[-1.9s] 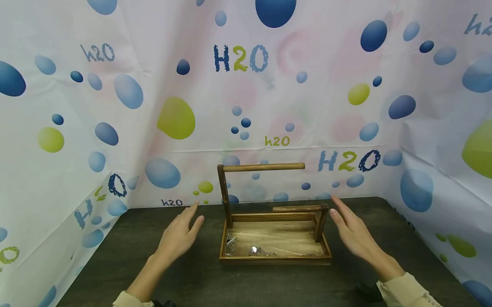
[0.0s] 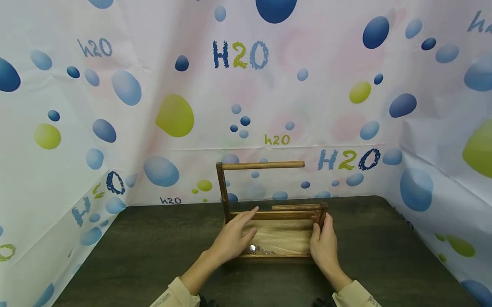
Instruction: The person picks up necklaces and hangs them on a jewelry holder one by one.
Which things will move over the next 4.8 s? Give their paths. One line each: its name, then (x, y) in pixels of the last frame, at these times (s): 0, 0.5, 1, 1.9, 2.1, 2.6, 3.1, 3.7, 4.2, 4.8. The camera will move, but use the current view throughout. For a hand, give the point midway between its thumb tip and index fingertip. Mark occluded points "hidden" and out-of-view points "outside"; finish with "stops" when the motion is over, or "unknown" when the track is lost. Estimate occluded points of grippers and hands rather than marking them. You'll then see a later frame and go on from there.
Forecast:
left hand: (257, 219) (263, 221) (275, 228) (287, 241) (290, 242) (296, 248) (297, 253) (293, 254) (301, 253) (299, 255)

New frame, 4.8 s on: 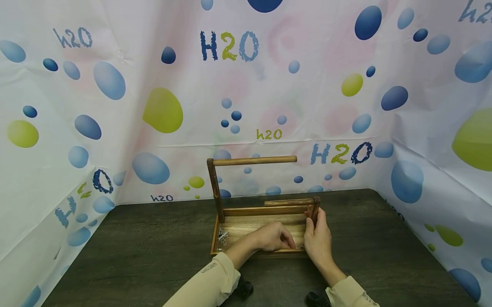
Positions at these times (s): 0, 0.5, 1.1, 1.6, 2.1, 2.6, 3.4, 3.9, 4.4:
thin silver necklace with ring pendant: (298, 249) (298, 249) (296, 247) (295, 246) (294, 245) (296, 243) (285, 237) (273, 229) (267, 221)
left hand: (292, 250) (292, 250) (291, 240) (289, 233) (286, 228) (283, 222) (271, 208) (264, 194) (264, 189)

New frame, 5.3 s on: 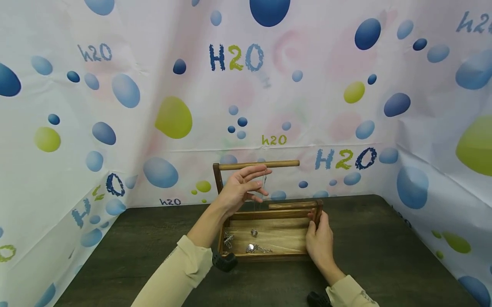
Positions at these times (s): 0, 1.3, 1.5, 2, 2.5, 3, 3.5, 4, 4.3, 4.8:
thin silver necklace with ring pendant: (258, 205) (277, 198) (277, 196) (283, 193) (288, 190) (297, 191) (291, 185) (282, 185) (279, 184) (271, 185)
left hand: (264, 174) (279, 163) (283, 163) (288, 162) (299, 161) (306, 158) (299, 155) (291, 156) (287, 156) (278, 158)

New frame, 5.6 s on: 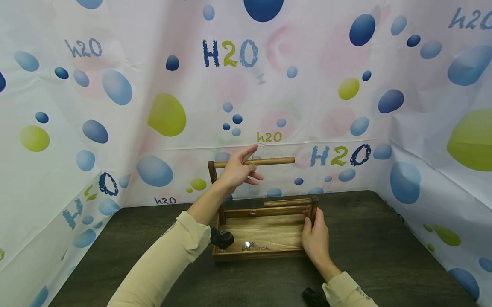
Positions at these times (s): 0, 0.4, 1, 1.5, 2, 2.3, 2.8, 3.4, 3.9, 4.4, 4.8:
thin silver necklace with ring pendant: (253, 183) (247, 183) (235, 183) (233, 185) (227, 186) (227, 187) (226, 190) stops
left hand: (256, 155) (246, 154) (236, 154) (230, 155) (225, 157) (222, 157) (224, 160) (222, 161) (222, 164) (225, 170) (244, 196)

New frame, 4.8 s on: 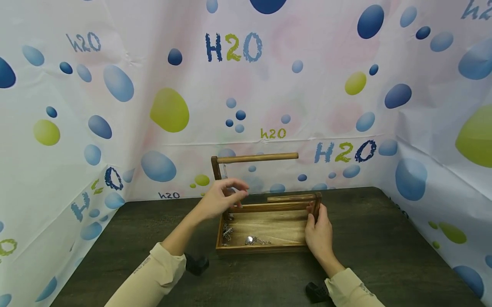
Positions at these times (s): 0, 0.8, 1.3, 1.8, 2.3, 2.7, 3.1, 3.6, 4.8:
left hand: (247, 193) (263, 238) (266, 244) (264, 244) (266, 243) (267, 243) (268, 244) (267, 243) (266, 230)

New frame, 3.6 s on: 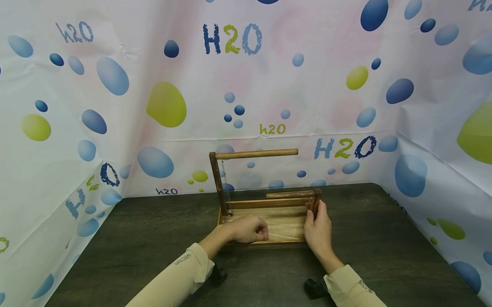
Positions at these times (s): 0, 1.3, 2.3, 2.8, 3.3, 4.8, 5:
silver chain necklace with disc pendant: hidden (255, 236) (254, 234) (251, 229) (246, 226) (248, 212) (249, 210)
left hand: (266, 240) (265, 227) (263, 221) (260, 213) (254, 202) (253, 175) (254, 173)

